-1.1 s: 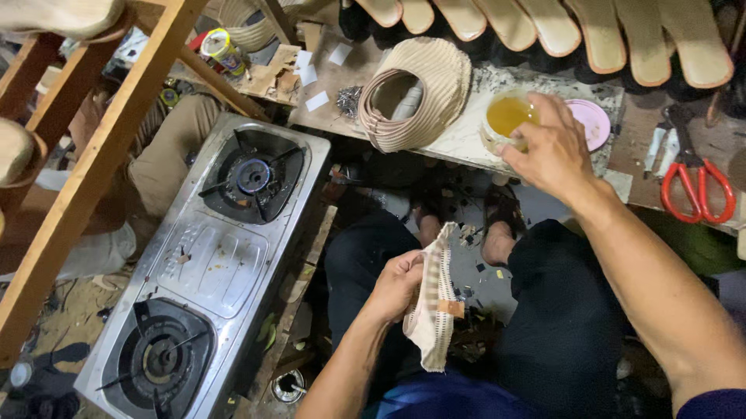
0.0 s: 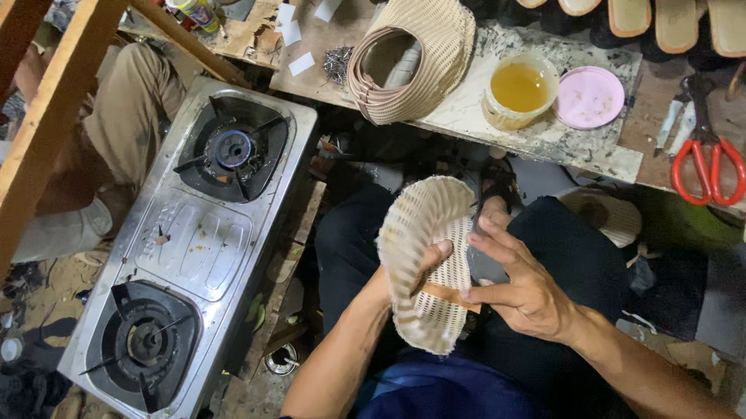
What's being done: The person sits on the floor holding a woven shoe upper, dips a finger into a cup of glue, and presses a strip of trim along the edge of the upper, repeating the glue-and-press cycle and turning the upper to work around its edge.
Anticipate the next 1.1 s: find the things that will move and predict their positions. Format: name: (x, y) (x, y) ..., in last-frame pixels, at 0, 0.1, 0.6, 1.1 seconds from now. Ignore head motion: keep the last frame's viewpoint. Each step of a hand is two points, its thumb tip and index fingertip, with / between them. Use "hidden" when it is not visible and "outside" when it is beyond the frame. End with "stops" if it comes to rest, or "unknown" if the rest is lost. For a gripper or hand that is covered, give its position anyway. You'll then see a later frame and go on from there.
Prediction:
cream woven shoe upper with tan tab: (427, 263) (438, 262) (400, 264) (366, 263)
left hand: (449, 243)/(457, 217) (454, 243)/(462, 215) (449, 247)/(466, 241) (451, 245)/(465, 250)
right hand: (483, 297)/(462, 294) (485, 287)/(464, 287) (487, 304)/(466, 300) (469, 317)/(505, 261)

